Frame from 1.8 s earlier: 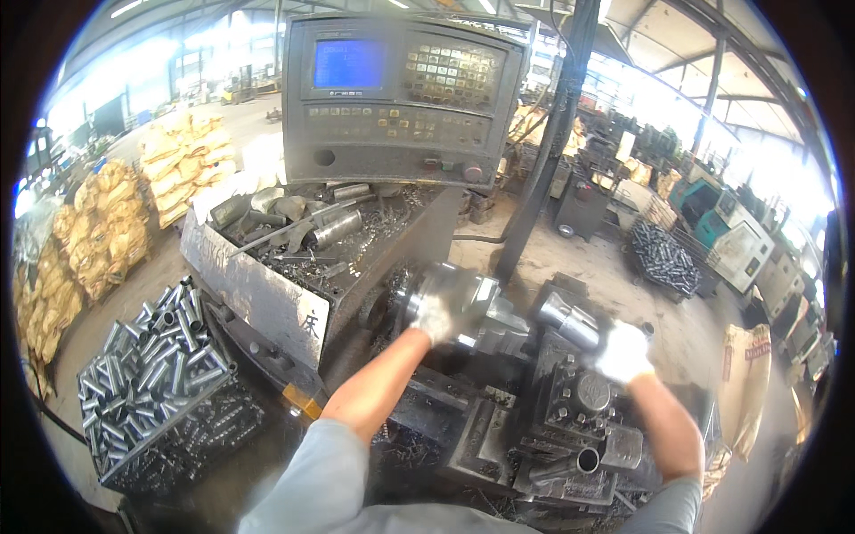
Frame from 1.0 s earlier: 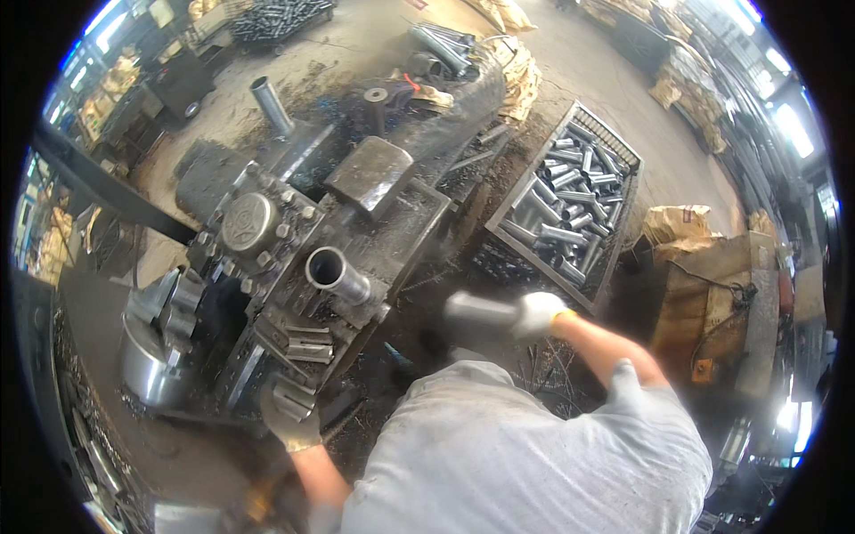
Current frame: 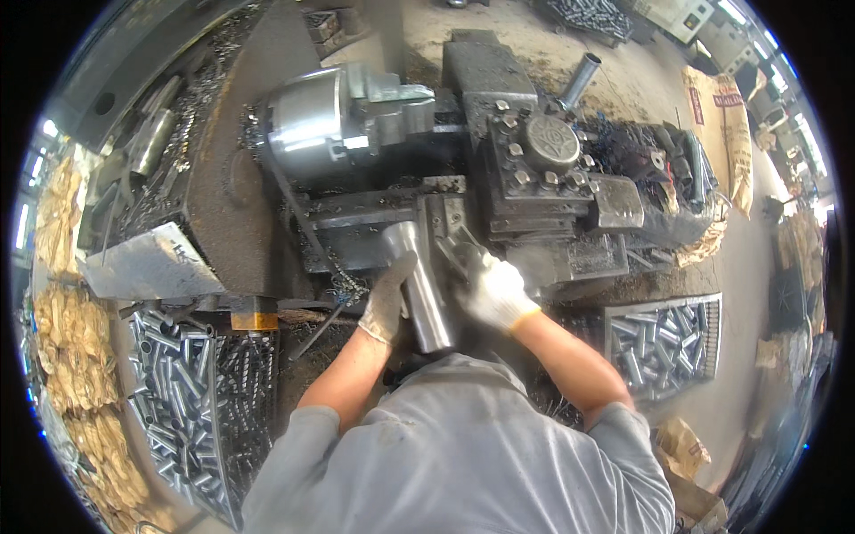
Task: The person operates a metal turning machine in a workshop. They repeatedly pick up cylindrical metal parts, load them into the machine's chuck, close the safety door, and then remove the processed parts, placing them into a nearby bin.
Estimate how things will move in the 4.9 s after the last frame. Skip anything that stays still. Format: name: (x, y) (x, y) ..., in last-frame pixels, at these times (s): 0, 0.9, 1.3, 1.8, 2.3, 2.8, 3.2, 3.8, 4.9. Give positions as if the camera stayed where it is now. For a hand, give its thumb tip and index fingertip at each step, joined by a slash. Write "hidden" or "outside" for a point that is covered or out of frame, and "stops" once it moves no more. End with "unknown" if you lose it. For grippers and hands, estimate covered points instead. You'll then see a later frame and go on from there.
flared steel tube: (418, 288) (474, 106) (456, 119) (428, 108) (435, 102) hidden hidden hidden hidden
steel half sleeve: (461, 254) (471, 108) (455, 122) hidden hidden hidden hidden hidden hidden
left hand: (408, 253)/(430, 258) (329, 309)/(330, 302) (249, 356)/(262, 349) (256, 348)/(265, 342) (220, 95)/(191, 67) (376, 292)/(365, 286) outside/(574, 529) (572, 510)/(581, 503) (211, 464)/(222, 475)
right hand: (462, 285)/(467, 250) (499, 117)/(487, 94) (483, 136)/(481, 119) (451, 119)/(423, 82) (518, 229)/(498, 204) (441, 322)/(420, 312) (371, 444)/(361, 442) (373, 491)/(367, 484) (191, 415)/(190, 404)

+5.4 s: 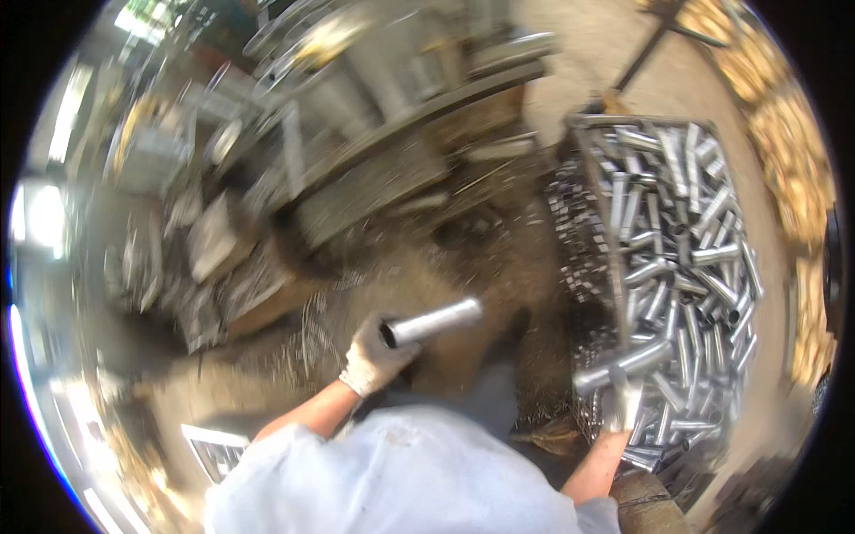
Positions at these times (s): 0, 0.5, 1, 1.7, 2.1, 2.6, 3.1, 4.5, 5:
flared steel tube: (432, 323) (177, 390) (151, 312) stops
flared steel tube: (623, 367) (192, 351) (183, 317) (164, 322) stops
flared steel tube: hidden hidden (140, 244) (140, 244) (145, 239) (96, 254) (179, 341) (167, 360) (90, 324)
steel half sleeve: hidden hidden hidden hidden hidden (118, 222) (210, 322) (193, 321) (110, 321)
steel lathe chuck: (121, 284) (121, 284) (121, 284) (132, 272) stops
left hand: (415, 343)/(399, 316) (184, 383)/(173, 377) (163, 315)/(149, 290) (147, 279)/(121, 258) (127, 271)/(110, 245) (120, 275)/(103, 262) (186, 329)/(196, 319) (162, 343)/(173, 328) (189, 265)/(193, 251)
right hand: (609, 368)/(625, 343) (219, 365)/(207, 345) (199, 316)/(193, 291) (146, 189)/(148, 172) (173, 237)/(183, 223) (126, 240)/(122, 215) (215, 362)/(227, 342) (193, 335)/(199, 319) (115, 343)/(108, 303)

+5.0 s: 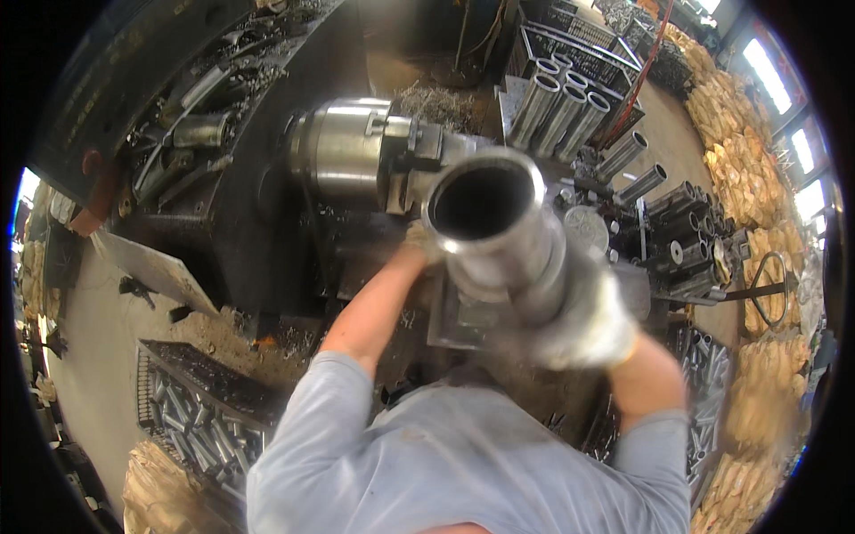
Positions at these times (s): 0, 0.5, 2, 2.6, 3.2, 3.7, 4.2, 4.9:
flared steel tube: (567, 335) (567, 335) (567, 335) (373, 492) outside stops
flared steel tube: (501, 234) (484, 169) (485, 165) hidden hidden hidden hidden hidden
left hand: (462, 235)/(454, 216) (308, 334)/(319, 331) (368, 374)/(362, 362) (385, 521)/(375, 516) outside outside outside outside
right hand: (507, 320)/(507, 225) (495, 195)/(492, 167) (586, 348)/(596, 313) (391, 476)/(388, 457) outside outside outside outside

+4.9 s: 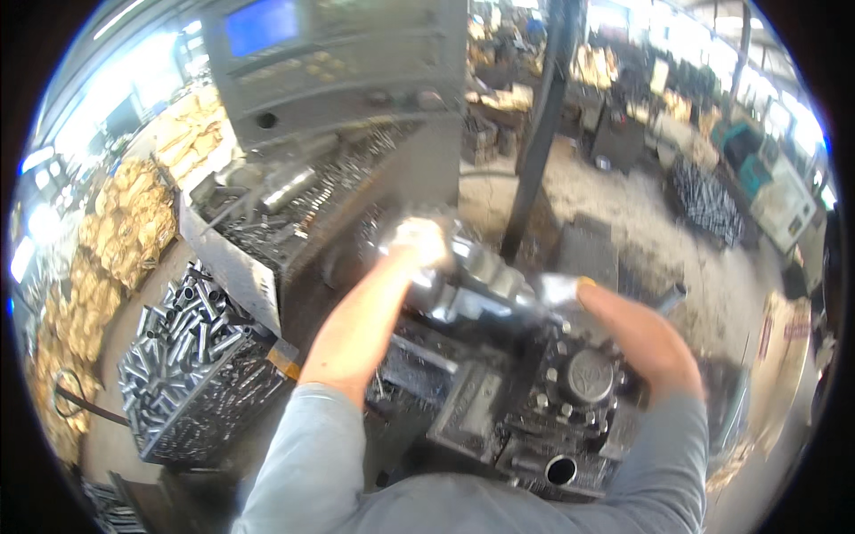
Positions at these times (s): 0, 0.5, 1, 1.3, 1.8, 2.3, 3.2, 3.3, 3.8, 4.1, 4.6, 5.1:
flared steel tube: (529, 299) (538, 375) (452, 428) outside hidden hidden hidden hidden hidden hidden hidden hidden
flared steel tube: (550, 470) (550, 470) (550, 470) (550, 470) (550, 463) (400, 406) (556, 287) (549, 304) (521, 296) (521, 290) (525, 300) (525, 300)
steel half sleeve: hidden hidden hidden (409, 422) (433, 443) hidden hidden hidden hidden hidden hidden hidden
steel half sleeve: hidden (546, 384) (465, 429) (468, 436) (468, 436) (467, 420) (562, 286) (553, 304) hidden hidden hidden hidden
left hand: (446, 267)/(450, 221) (480, 360)/(490, 296) (457, 412)/(463, 407) (410, 394)/(424, 406) (435, 410)/(459, 429) (403, 372)/(425, 390) (481, 364)/(486, 344) (425, 389)/(431, 374) (278, 378)/(296, 379) (270, 370)/(286, 377) (282, 349)/(265, 337) (394, 151)/(380, 105)
right hand: (539, 320)/(546, 312) (531, 418)/(559, 393) (455, 459)/(463, 449) outside (543, 484)/(576, 462) (460, 436)/(477, 427) (590, 301)/(581, 272) (573, 321)/(568, 300) (527, 328)/(538, 306) (527, 309)/(525, 277) (598, 382)/(596, 357) (480, 464)/(482, 442)

